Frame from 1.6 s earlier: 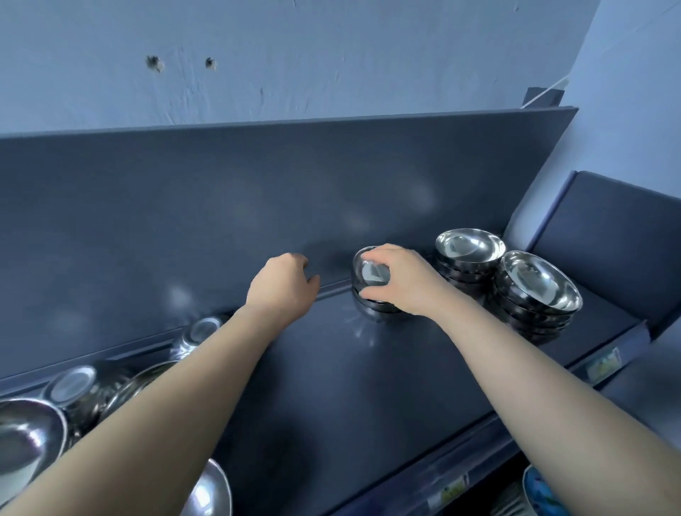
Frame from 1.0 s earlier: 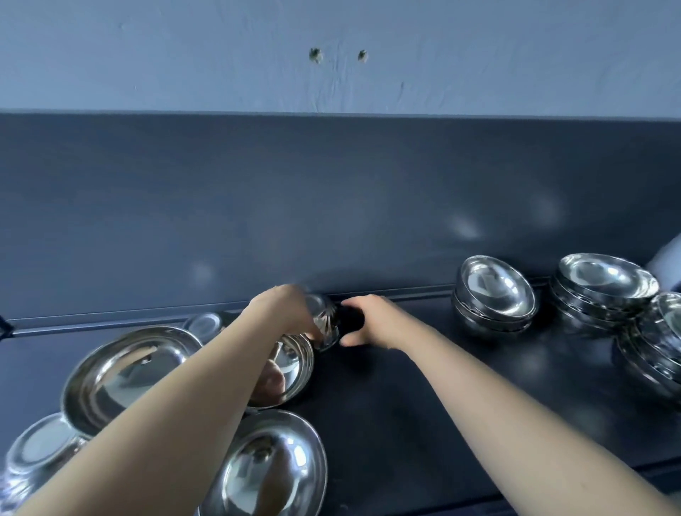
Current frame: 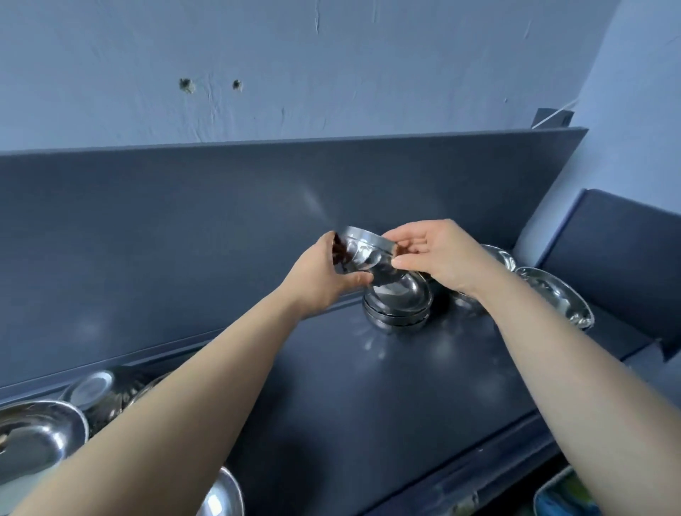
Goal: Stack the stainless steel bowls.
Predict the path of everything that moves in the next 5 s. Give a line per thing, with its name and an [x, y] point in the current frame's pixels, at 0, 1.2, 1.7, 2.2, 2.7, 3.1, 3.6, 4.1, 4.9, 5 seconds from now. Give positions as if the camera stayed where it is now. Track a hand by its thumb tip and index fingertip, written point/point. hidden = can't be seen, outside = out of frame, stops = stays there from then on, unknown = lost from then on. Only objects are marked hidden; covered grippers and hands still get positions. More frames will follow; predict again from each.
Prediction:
stainless steel bowl: [367, 253] [400, 286] stops
stainless steel bowl: [147, 389] [147, 389] [99, 480] [217, 371] [398, 257] [402, 263] [399, 272] [413, 264] [439, 357] [439, 358]
left hand: [373, 278]/[353, 251] [238, 338]/[212, 334] [152, 394]/[134, 404] [235, 332]/[218, 333] [389, 281]/[370, 254] [391, 275]/[371, 263] [368, 296]/[345, 288] [398, 281]/[384, 236] [428, 384]/[420, 352] [426, 385]/[418, 354]
right hand: [397, 268]/[382, 246] [276, 348]/[264, 323] [223, 426]/[204, 410] [293, 366]/[294, 355] [419, 287]/[419, 268] [417, 289]/[421, 281] [414, 296]/[410, 279] [430, 287]/[423, 280] [466, 390]/[449, 378] [464, 392]/[447, 368]

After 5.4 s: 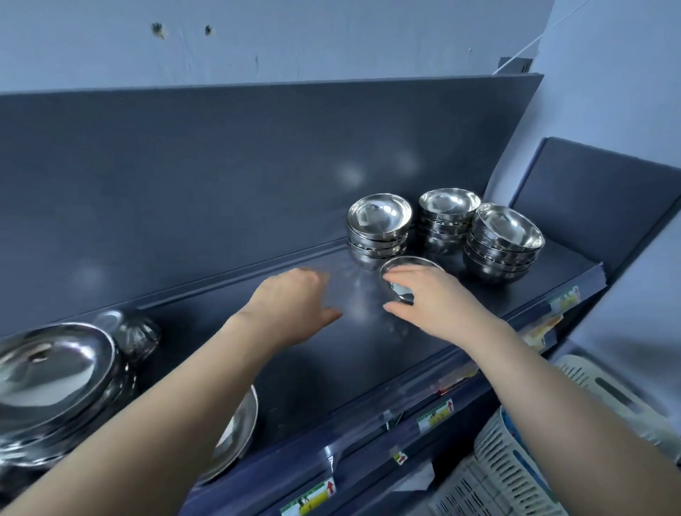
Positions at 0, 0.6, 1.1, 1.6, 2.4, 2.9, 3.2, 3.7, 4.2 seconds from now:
stainless steel bowl: [231, 434] [210, 421] [291, 345] [428, 258] [411, 277] stops
stack of stainless steel bowls: [58, 388] [58, 388] [58, 388] [58, 388] [58, 388] [58, 388] [107, 368] [167, 335] [300, 254]
left hand: [341, 304]/[325, 285] [202, 503]/[185, 407] [294, 414]/[279, 336] [437, 296]/[421, 261] [368, 285]/[353, 272] [159, 371]/[111, 304] [53, 464]/outside [126, 418]/[71, 310] [294, 301]/[263, 226]
right hand: [386, 304]/[391, 289] [245, 457]/[236, 405] [317, 389]/[304, 309] [445, 297]/[438, 243] [391, 294]/[394, 259] [180, 369]/[191, 294] [95, 429]/[105, 344] [151, 410]/[161, 336] [310, 292]/[310, 250]

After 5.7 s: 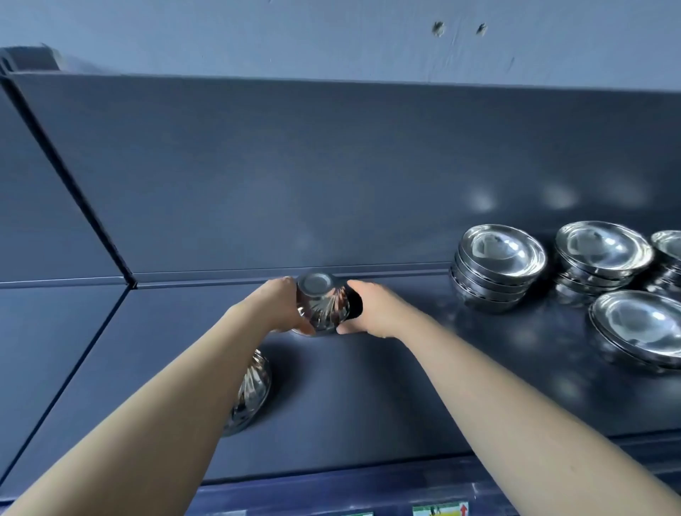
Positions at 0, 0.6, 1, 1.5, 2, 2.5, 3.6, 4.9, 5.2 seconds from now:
fluted stainless steel bowl: [322, 301] [429, 281] [639, 290] [659, 311] [662, 320] stops
fluted stainless steel bowl: [249, 392] [249, 392] [249, 392] [249, 392] [249, 392] [249, 392] [397, 317] [669, 299] [667, 296]
left hand: [314, 334]/[294, 308] [436, 296]/[393, 241] [641, 323]/[613, 255] [638, 334]/[618, 295] [627, 319]/[595, 286] [358, 339]/[327, 306] [404, 334]/[376, 272] [629, 301]/[612, 288] [551, 290]/[537, 261]
right hand: [337, 329]/[347, 307] [468, 300]/[468, 254] outside outside [647, 327]/[639, 318] [393, 338]/[383, 312] [426, 345]/[437, 290] outside [625, 318]/[617, 267]

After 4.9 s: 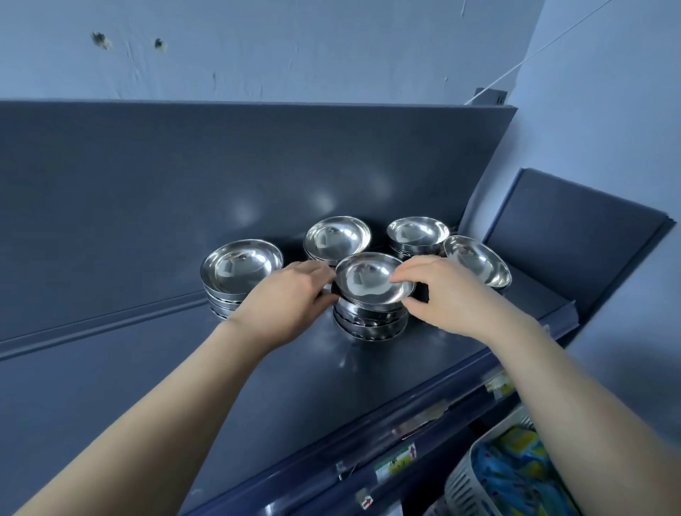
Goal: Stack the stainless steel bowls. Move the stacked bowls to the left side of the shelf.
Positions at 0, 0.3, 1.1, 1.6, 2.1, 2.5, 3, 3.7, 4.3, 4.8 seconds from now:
stack of stainless steel bowls: [238, 275] [238, 275] [243, 277] [141, 300] outside hidden hidden hidden hidden hidden
left hand: [335, 294]/[331, 284] [258, 302]/[251, 275] [236, 324]/[213, 252] [147, 359]/[98, 266] outside unknown
right hand: [403, 297]/[384, 280] [322, 314]/[317, 266] [253, 326]/[287, 250] [169, 356]/[201, 254] outside unknown

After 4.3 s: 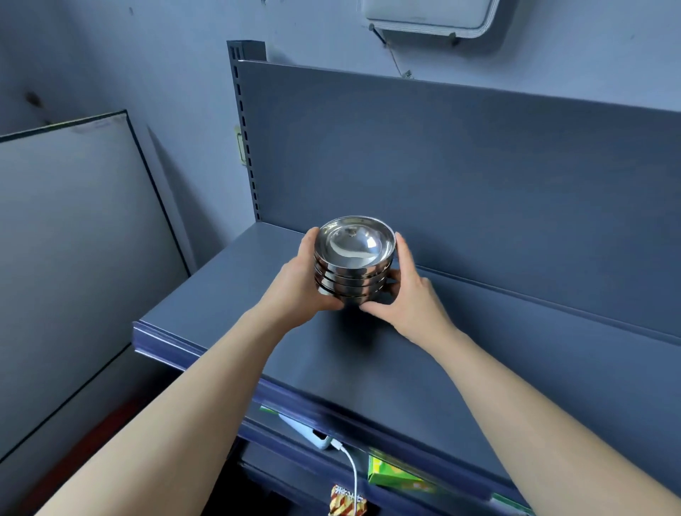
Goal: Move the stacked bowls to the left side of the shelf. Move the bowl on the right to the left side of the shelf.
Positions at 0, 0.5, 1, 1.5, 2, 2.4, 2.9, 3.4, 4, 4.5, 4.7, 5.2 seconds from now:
stack of stainless steel bowls: [354, 257] [361, 247] [356, 239] stops
left hand: [343, 301]/[323, 228] [355, 292]/[337, 228] [384, 285]/[375, 259] [674, 424]/[654, 381] outside unknown
right hand: [359, 305]/[396, 231] [369, 294]/[398, 223] [433, 296]/[447, 276] outside outside unknown

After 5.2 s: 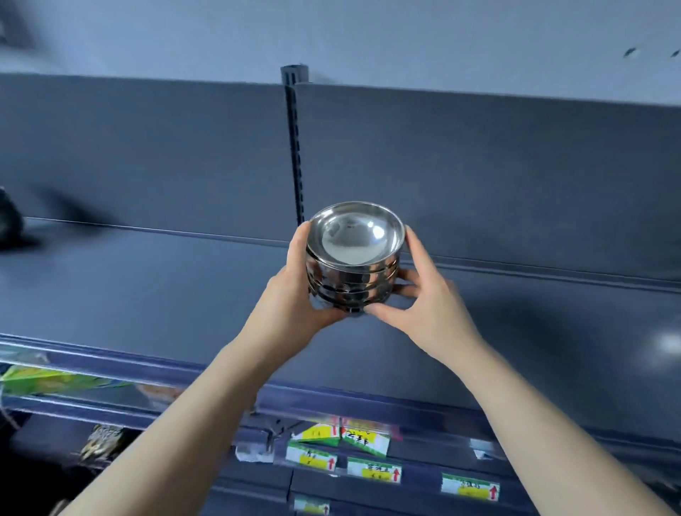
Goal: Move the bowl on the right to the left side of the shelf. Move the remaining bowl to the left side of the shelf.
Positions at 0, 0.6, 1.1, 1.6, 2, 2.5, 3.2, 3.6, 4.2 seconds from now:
fluted stainless steel bowl: [355, 239] [78, 228] outside outside outside outside outside hidden hidden
left hand: [356, 313]/[323, 221] [105, 297]/[25, 218] outside outside outside outside outside [136, 336]/[164, 301] [445, 380]/[453, 341]
right hand: [359, 311]/[402, 225] [116, 290]/[141, 203] outside outside outside outside [4, 291]/[44, 257] [166, 355]/[212, 314] [504, 435]/[551, 394]

